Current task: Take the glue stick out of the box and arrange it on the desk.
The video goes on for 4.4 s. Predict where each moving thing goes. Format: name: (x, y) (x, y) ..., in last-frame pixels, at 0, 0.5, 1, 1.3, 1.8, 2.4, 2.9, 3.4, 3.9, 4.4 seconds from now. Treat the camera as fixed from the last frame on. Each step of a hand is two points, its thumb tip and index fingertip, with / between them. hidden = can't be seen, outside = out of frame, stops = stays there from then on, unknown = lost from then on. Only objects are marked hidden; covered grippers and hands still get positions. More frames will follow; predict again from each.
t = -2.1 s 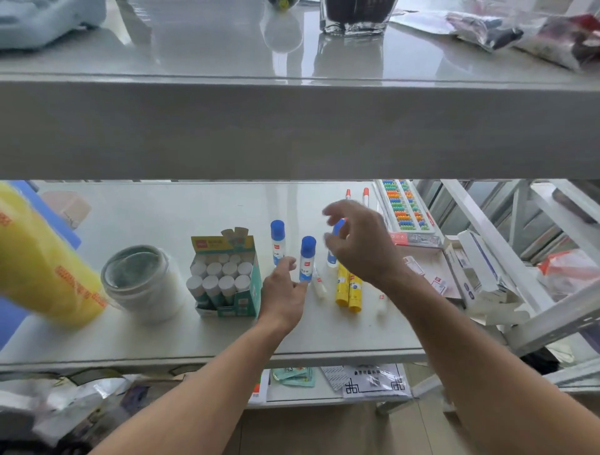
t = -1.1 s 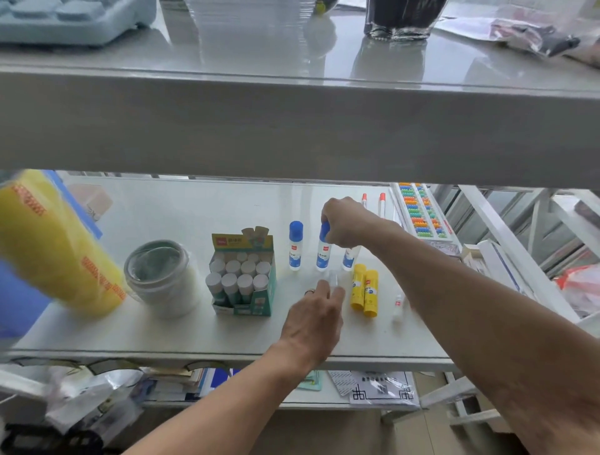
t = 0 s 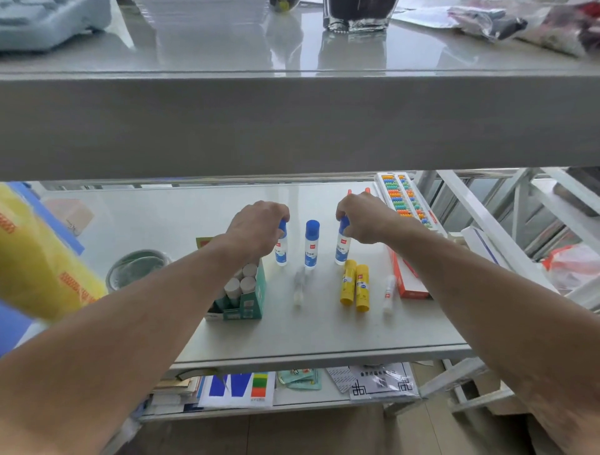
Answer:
small clear glue stick: (299, 287) (299, 287) (299, 287) (299, 287) (299, 287) hidden hidden (298, 299) (280, 297) (280, 302)
small clear glue stick: (389, 294) (389, 294) (389, 294) (389, 294) (389, 294) (395, 289) (398, 286) (393, 286) (309, 291) (318, 286)
left hand: (278, 229)/(284, 220) (276, 229)/(283, 218) (275, 228)/(281, 218) (276, 227)/(282, 216) (277, 230)/(280, 220) (303, 313)/(305, 288) (299, 306)/(296, 292) (297, 303)/(293, 294) (291, 304)/(288, 292) (286, 311)/(279, 298)
right hand: (348, 230)/(341, 219) (342, 232)/(334, 208) (318, 234)/(314, 223) (318, 236)/(315, 223) (324, 232)/(320, 206) (375, 300)/(377, 283) (390, 319)/(391, 300) (387, 303)/(393, 293) (302, 306)/(304, 291) (317, 286)/(320, 278)

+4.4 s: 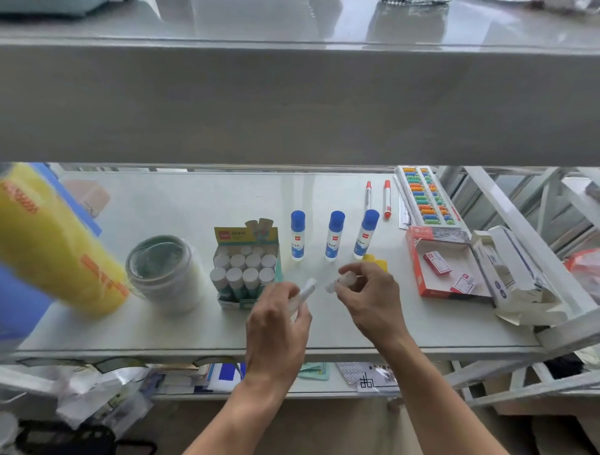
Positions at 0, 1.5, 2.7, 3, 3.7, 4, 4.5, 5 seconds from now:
small clear glue stick: (341, 281) (326, 289) stops
yellow glue stick: (368, 259) (368, 259) (368, 259) (368, 259) (368, 259) (368, 259) (385, 294) (377, 289)
yellow glue stick: (382, 266) (382, 266) (382, 266) (382, 266) (382, 266) (389, 273) (412, 302) (413, 296)
left hand: (305, 305)/(299, 291) (317, 297)/(308, 285) (313, 297)/(296, 278) (313, 295)/(294, 277) (320, 321)/(299, 301) (361, 325)/(359, 313) (403, 299)/(378, 291) (390, 301)/(377, 292)
right hand: (337, 280)/(340, 272) (322, 289)/(323, 293) (326, 291)/(329, 285) (324, 293)/(328, 286) (372, 296)/(382, 279) (372, 295)/(377, 277) (413, 327)/(402, 316) (410, 317)/(410, 297)

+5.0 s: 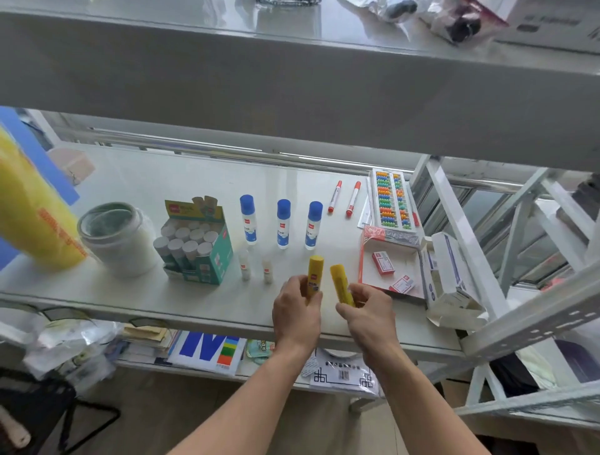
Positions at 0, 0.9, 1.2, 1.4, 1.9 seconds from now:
yellow glue stick: (314, 277) (301, 266) stops
yellow glue stick: (342, 286) (329, 270) stops
left hand: (321, 289)/(312, 279) (307, 280)/(297, 263) stops
right hand: (337, 306)/(342, 288) (317, 284)/(327, 275) stops

